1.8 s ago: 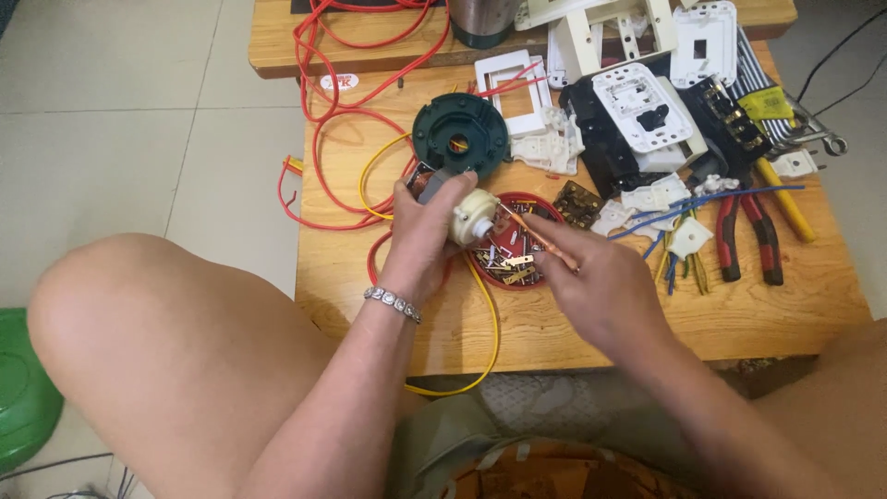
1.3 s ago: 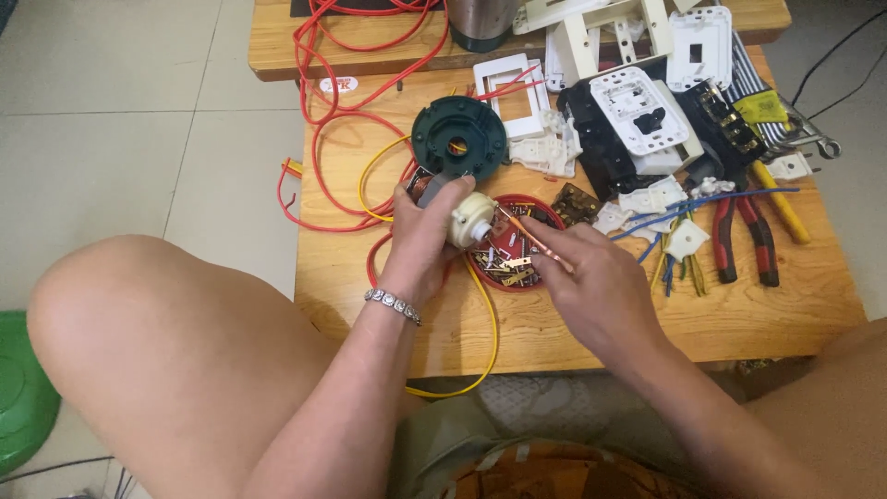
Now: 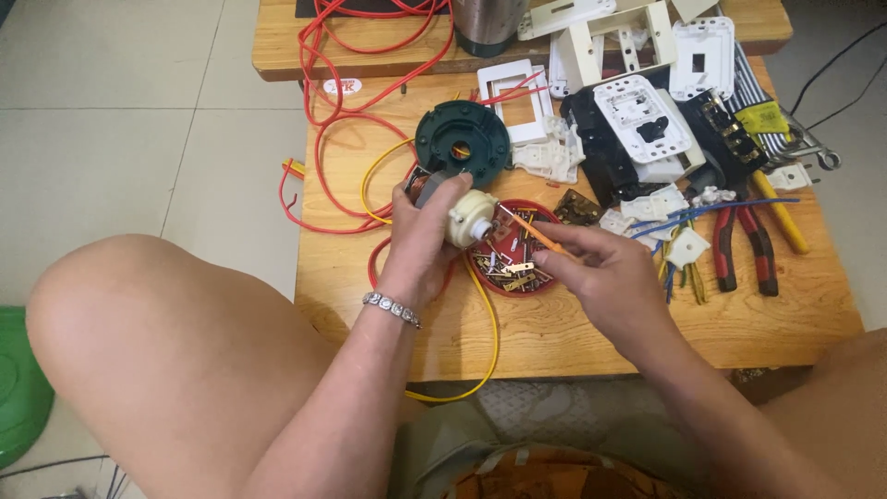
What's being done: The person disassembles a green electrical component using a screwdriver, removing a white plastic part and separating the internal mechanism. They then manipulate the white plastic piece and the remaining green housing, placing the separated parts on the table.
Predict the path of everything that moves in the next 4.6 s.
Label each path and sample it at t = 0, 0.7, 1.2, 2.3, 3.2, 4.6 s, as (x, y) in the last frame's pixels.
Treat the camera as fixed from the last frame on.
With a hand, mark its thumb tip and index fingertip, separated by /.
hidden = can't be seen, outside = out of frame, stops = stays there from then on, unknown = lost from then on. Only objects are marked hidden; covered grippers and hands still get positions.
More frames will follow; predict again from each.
right hand: (538, 267)/(541, 230) (544, 266)/(545, 232) (538, 264)/(541, 234) (549, 264)/(546, 231) (550, 247)/(541, 232) (547, 260)/(545, 234)

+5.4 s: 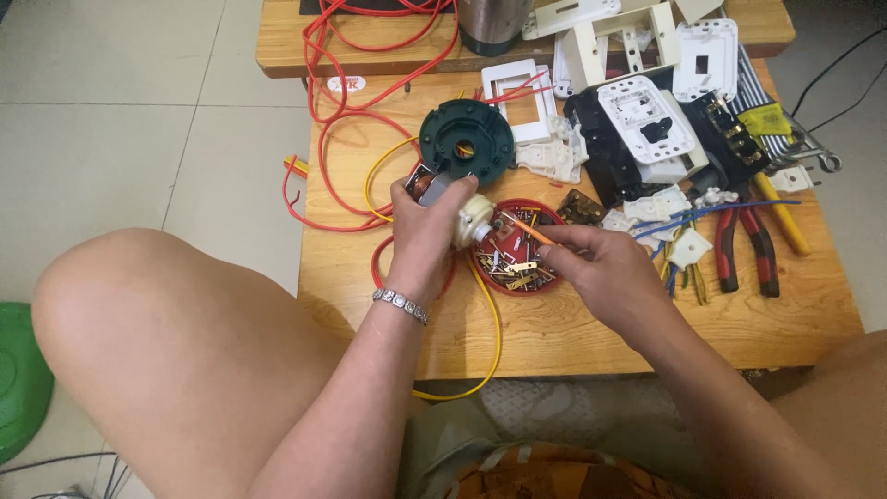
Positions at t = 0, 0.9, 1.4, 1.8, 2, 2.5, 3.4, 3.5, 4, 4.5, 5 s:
small electric motor: (435, 190) (436, 187) (424, 182) (427, 172) (425, 164) (438, 149) (420, 171) (419, 171) (421, 177) (430, 176) (439, 170)
orange screwdriver: (538, 236) (538, 234) (504, 235) (506, 232) (516, 230) (523, 223) (516, 237) (520, 239) (517, 239) (523, 240) (537, 241)
round white plastic gear cover: (475, 223) (474, 219) (468, 203) (472, 190) (467, 182) (471, 172) (468, 180) (466, 180) (470, 186) (481, 186) (488, 184)
left hand: (472, 178)/(427, 177) (473, 174)/(428, 176) (464, 153)/(417, 171) (449, 140)/(420, 170) (434, 132)/(435, 157) (420, 141)/(441, 153) (438, 141)/(422, 160) (438, 147)/(421, 164) (447, 153)/(427, 167) (460, 152)/(430, 159) (471, 146)/(427, 152)
right hand: (541, 259)/(542, 237) (550, 257)/(548, 238) (527, 253)/(512, 236) (532, 251)/(515, 233) (540, 248)/(525, 229) (544, 242)/(533, 222) (532, 253)/(521, 233) (530, 255)/(520, 236) (532, 257)/(522, 239) (536, 259)/(529, 232) (541, 260)/(529, 231)

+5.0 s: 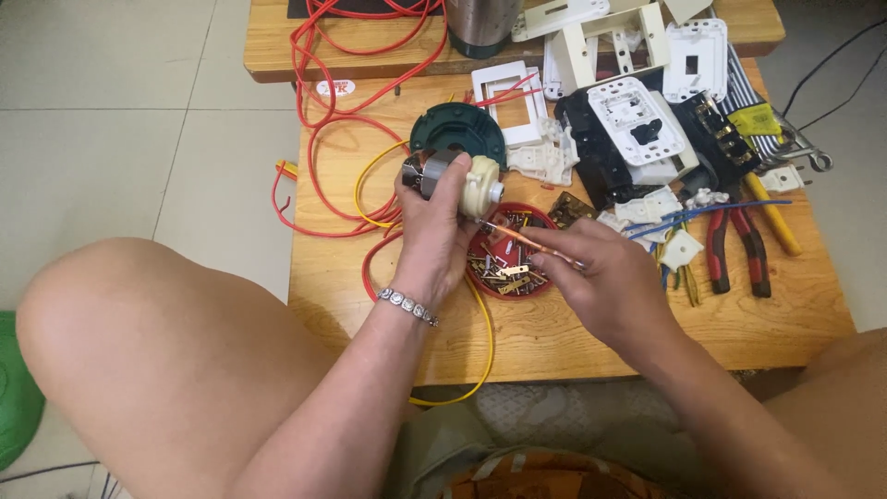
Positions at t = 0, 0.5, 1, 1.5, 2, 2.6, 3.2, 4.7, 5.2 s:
right hand: (538, 264)/(525, 235) (540, 257)/(531, 234) (548, 249)/(533, 241) (543, 259)/(533, 231) (538, 257)/(533, 231) (546, 252)/(536, 238) (541, 264)/(532, 231) (546, 256)/(530, 233) (548, 253)/(532, 232)

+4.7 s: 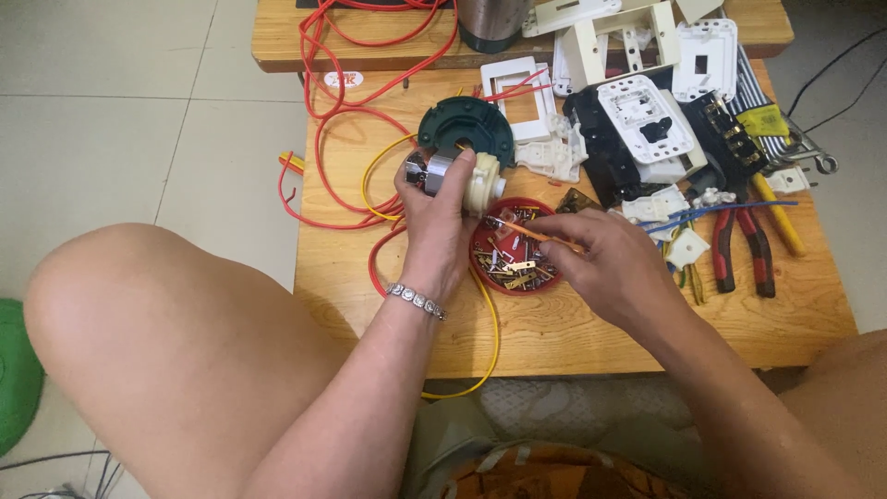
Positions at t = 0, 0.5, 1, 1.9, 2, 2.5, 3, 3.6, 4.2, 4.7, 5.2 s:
small electric motor: (437, 173) (438, 170) (436, 172) (424, 165) (420, 164) (412, 167) (411, 166) (410, 158) (416, 158) (432, 160) (433, 162)
orange screwdriver: (534, 234) (536, 233) (534, 235) (538, 251) (534, 246) (523, 237) (533, 246) (538, 239) (528, 204) stops
round white plastic gear cover: (485, 184) (487, 181) (485, 183) (471, 181) (467, 181) (459, 181) (457, 181) (453, 178) (452, 178) (472, 188) (474, 191)
left hand: (477, 144)/(421, 150) (480, 144)/(421, 149) (478, 142)/(420, 150) (456, 138)/(407, 149) (450, 136)/(406, 150) (438, 139)/(402, 161) (433, 140)/(397, 164) (426, 133)/(399, 153) (426, 132)/(407, 156) (469, 142)/(405, 155) (476, 147)/(407, 152)
right hand: (549, 252)/(533, 229) (551, 249)/(535, 228) (549, 249)/(532, 229) (546, 258)/(534, 247) (545, 255)/(533, 241) (536, 243)/(524, 234) (549, 254)/(538, 242) (552, 247)/(541, 238) (545, 230)/(542, 207) (550, 216)/(533, 204) (551, 215)/(534, 204)

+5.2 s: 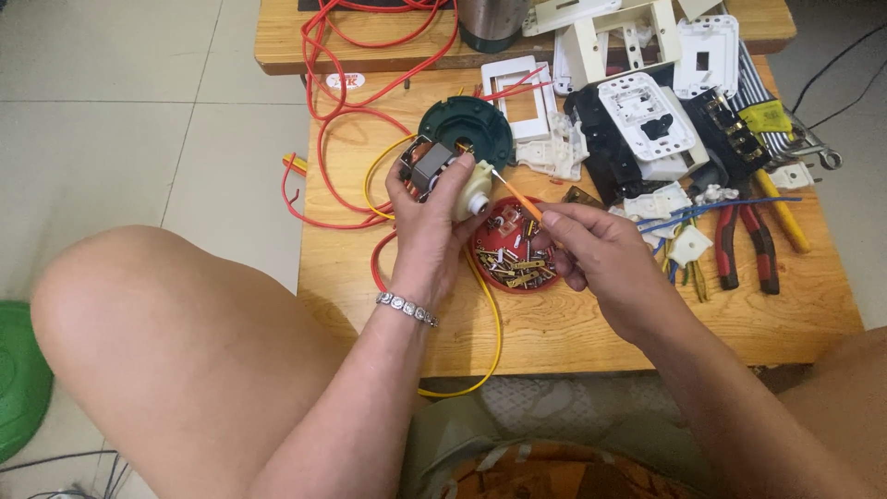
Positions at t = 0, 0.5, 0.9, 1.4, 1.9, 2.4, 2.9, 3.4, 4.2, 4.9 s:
orange screwdriver: (528, 205) (528, 211) (534, 225) (533, 217) (538, 242) (535, 228) (530, 237) (522, 221) (527, 220) (531, 222)
left hand: (475, 151)/(407, 155) (474, 153)/(410, 156) (480, 159)/(412, 151) (482, 165)/(414, 153) (481, 163)/(411, 150) (479, 169)/(413, 159) (476, 166)/(408, 152) (474, 167)/(409, 158) (476, 168)/(408, 154) (479, 175)/(407, 153)
right hand: (552, 217)/(534, 206) (549, 220)/(533, 210) (544, 224)/(524, 216) (527, 235)/(529, 208) (535, 237)/(523, 213) (536, 245)/(525, 207) (528, 236)/(518, 226) (536, 236)/(527, 216) (531, 244)/(532, 221) (543, 244)/(542, 220)

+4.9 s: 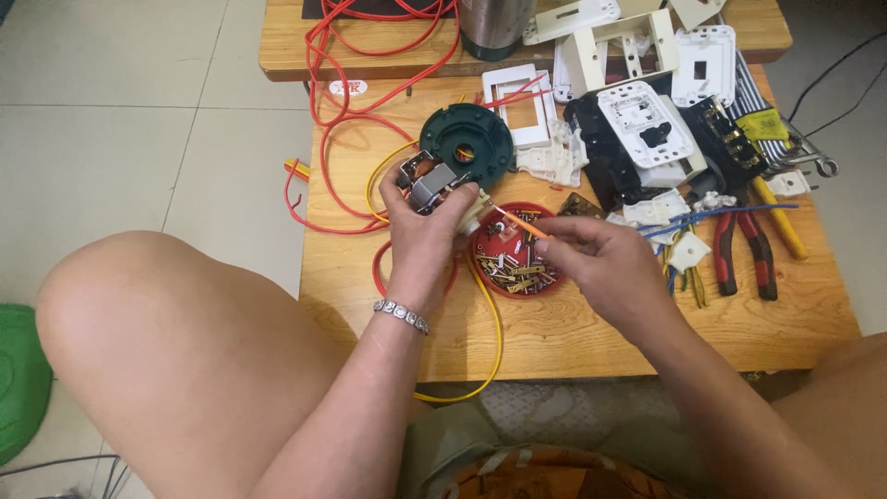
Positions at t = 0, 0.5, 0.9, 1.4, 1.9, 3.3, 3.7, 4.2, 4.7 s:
small electric motor: (434, 182) (438, 181) (440, 184) (440, 184) (438, 180) (434, 174) (426, 177) (396, 179) (375, 157)
orange screwdriver: (531, 229) (539, 231) (539, 235) (538, 235) (542, 227) (538, 221) (553, 221) (572, 229) (591, 223)
round white plastic gear cover: (474, 213) (476, 215) (479, 218) (479, 219) (477, 215) (495, 221) (511, 223) (531, 220) (551, 213)
left hand: (479, 182)/(408, 160) (480, 183)/(407, 157) (488, 184)/(411, 156) (484, 185)/(408, 156) (485, 182)/(409, 157) (436, 150)/(410, 160) (388, 151)/(421, 165) (375, 152)/(400, 172) (403, 140)/(345, 150)
right hand: (543, 250)/(542, 226) (545, 257)/(545, 225) (544, 256)/(539, 227) (538, 259)/(536, 233) (550, 252)/(548, 229) (513, 204)/(503, 217) (533, 226)/(520, 222) (550, 239)/(543, 221) (572, 232)/(565, 215)

